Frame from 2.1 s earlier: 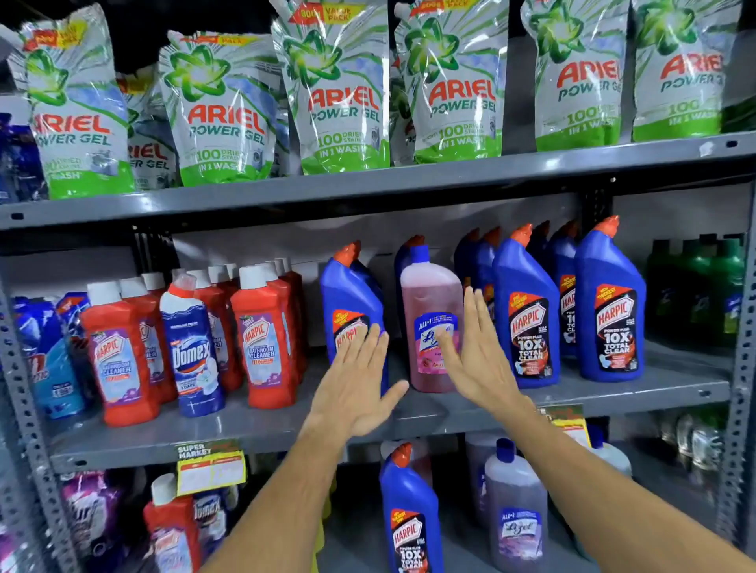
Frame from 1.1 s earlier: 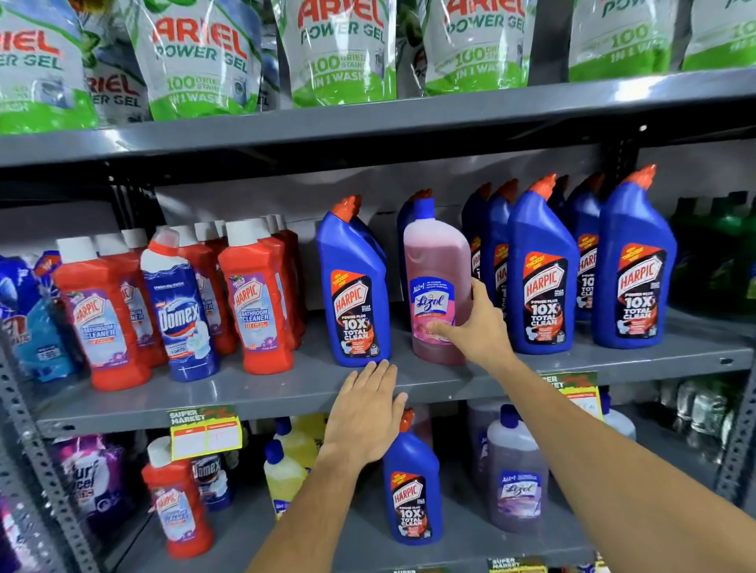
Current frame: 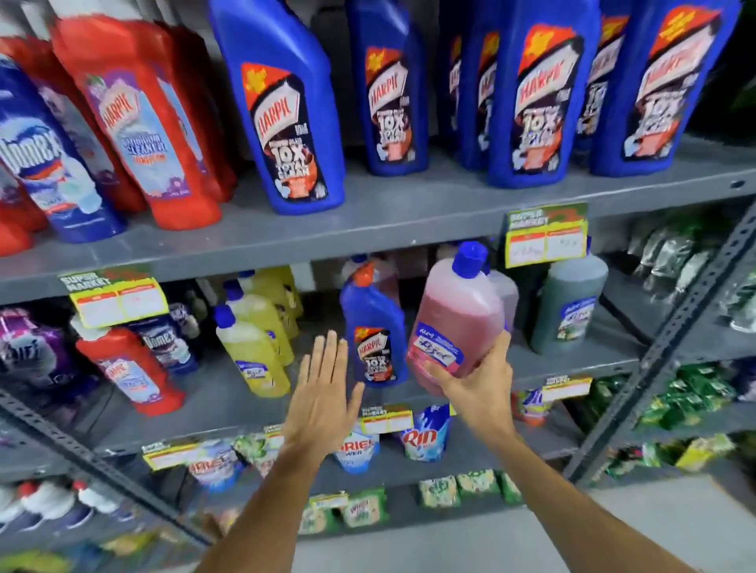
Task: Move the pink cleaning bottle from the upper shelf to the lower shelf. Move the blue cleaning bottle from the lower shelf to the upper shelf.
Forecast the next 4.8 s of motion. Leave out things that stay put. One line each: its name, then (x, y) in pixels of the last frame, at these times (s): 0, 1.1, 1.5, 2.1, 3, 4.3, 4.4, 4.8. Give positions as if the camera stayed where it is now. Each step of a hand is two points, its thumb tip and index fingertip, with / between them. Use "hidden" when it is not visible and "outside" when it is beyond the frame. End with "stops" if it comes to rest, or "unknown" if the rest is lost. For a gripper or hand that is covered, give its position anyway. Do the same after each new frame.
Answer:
pink Lizol bottle: (456, 321) (427, 304) (425, 317) stops
blue Harpic bottle: (373, 328) (373, 328) (373, 328) (370, 325) (403, 241) (410, 81) stops
left hand: (359, 380)/(339, 340) (350, 400)/(333, 371) (350, 401)/(333, 371) (350, 402)/(334, 372) (360, 353)/(339, 304) (329, 235)/(309, 214) stops
right hand: (420, 360)/(472, 323) (414, 345)/(446, 321) (391, 388)/(413, 368) (364, 376)/(393, 338) (387, 325)/(433, 271) (401, 178)/(438, 112) (405, 175)/(441, 115) (406, 172)/(439, 114)

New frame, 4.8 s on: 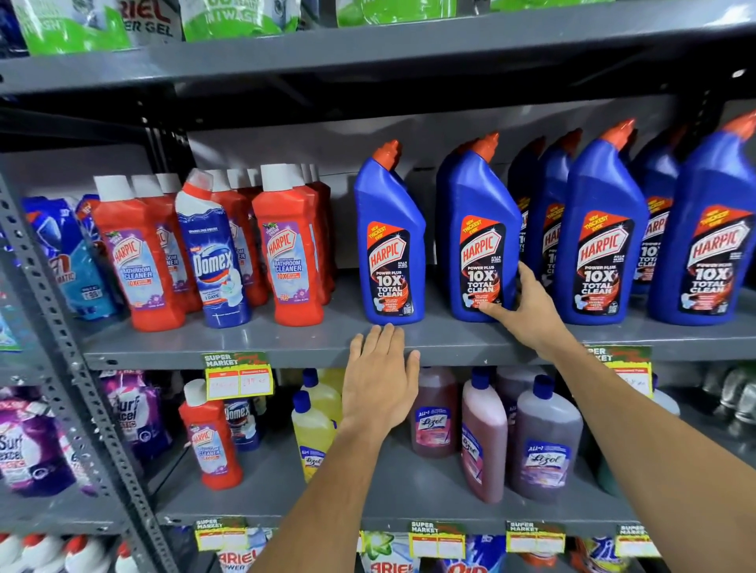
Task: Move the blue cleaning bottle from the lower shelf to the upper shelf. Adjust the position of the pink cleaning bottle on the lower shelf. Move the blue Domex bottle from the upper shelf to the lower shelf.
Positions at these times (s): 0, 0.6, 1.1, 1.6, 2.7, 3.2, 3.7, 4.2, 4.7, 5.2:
pink Lizol bottle: (483, 437) (483, 437) (483, 437) (483, 437) (447, 432) (443, 428) (444, 429) (440, 441) stops
left hand: (413, 351)/(397, 328) (413, 351)/(398, 328) (418, 375)/(404, 332) (408, 483)/(394, 445) (388, 512)/(375, 478) (388, 511)/(374, 478) (388, 512)/(374, 479) (371, 491)/(350, 454) (192, 385)/(150, 352) (151, 357)/(128, 323)
right hand: (478, 305)/(507, 263) (480, 306)/(508, 262) (491, 323)/(525, 289) (467, 449)/(508, 408) (441, 478)/(455, 443) (438, 473)/(446, 437) (440, 474)/(452, 437) (435, 496)/(453, 442) (259, 405)/(269, 350) (204, 309)/(242, 257)

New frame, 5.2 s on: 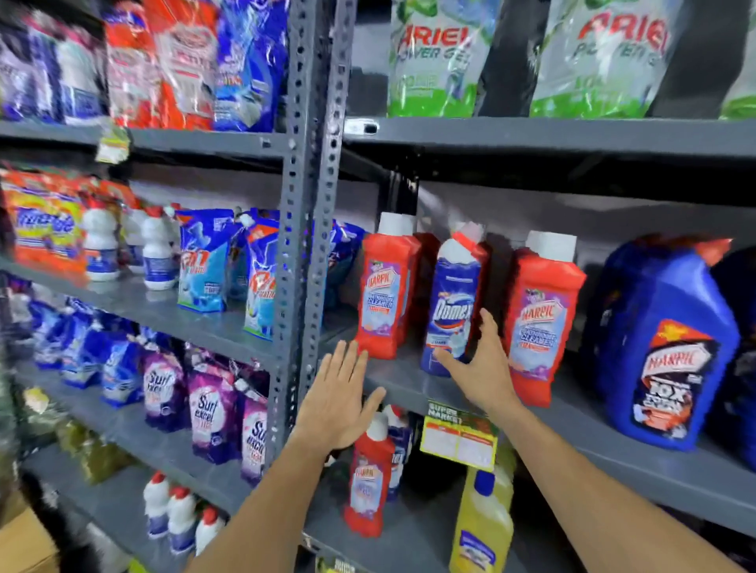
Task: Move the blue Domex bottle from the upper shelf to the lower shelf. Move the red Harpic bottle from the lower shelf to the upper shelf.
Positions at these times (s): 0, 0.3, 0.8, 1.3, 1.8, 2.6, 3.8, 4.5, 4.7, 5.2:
blue Domex bottle: (454, 302) (453, 303) (481, 296) (414, 452) (409, 508) (430, 464) (429, 483) stops
red Harpic bottle: (370, 477) (370, 477) (370, 477) (370, 477) (370, 477) (370, 477) (395, 493) (427, 404) (463, 321) (459, 307)
left hand: (380, 386)/(363, 345) (379, 387)/(363, 352) (380, 387)/(365, 351) (344, 498)/(333, 449) (340, 553)/(327, 512) (350, 550)/(338, 513) (350, 551)/(337, 512) (360, 406)/(345, 360) (386, 376)/(369, 338) (389, 381)/(374, 356)
right hand: (438, 355)/(480, 313) (435, 340)/(472, 303) (444, 336)/(482, 301) (379, 513)/(406, 445) (386, 553)/(415, 504) (415, 500)/(441, 479) (386, 530)/(402, 501) (417, 447)/(433, 404) (453, 361)/(471, 325) (445, 347)/(476, 310)

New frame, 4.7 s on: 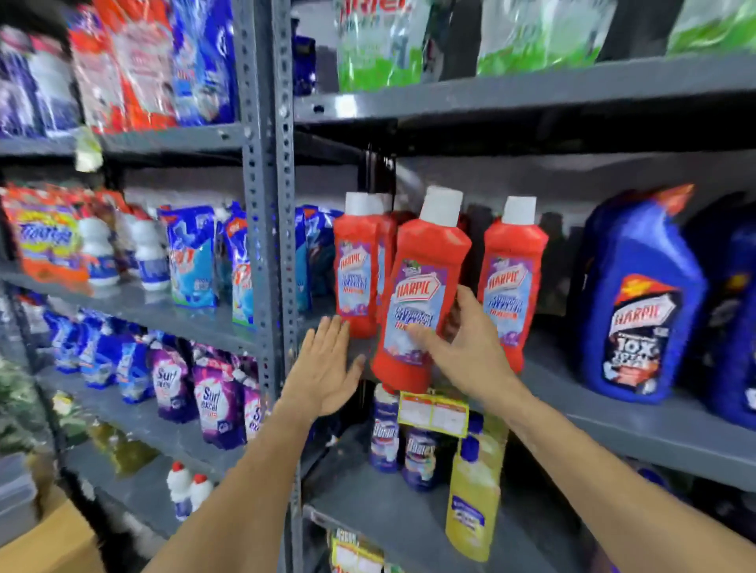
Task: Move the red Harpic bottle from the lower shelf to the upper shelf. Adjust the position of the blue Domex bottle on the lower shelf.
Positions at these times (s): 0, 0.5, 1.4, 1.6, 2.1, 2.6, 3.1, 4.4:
blue Domex bottle: (421, 455) (421, 455) (421, 455) (421, 455) (421, 455) (421, 455) (424, 433) (374, 439)
red Harpic bottle: (419, 293) (426, 281) (426, 274) stops
left hand: (360, 354)/(343, 318) (364, 358)/(351, 336) (364, 359)/(352, 337) (364, 359)/(352, 336) (349, 384)/(330, 342) (346, 495)/(333, 449) (340, 525)/(333, 489) (339, 523)/(332, 490)
right hand: (411, 333)/(429, 296) (415, 321)/(445, 282) (410, 338)/(437, 308) (410, 337)/(438, 307) (416, 326)/(447, 293) (371, 479)/(390, 449) (410, 470)/(448, 450) (367, 472)/(386, 454)

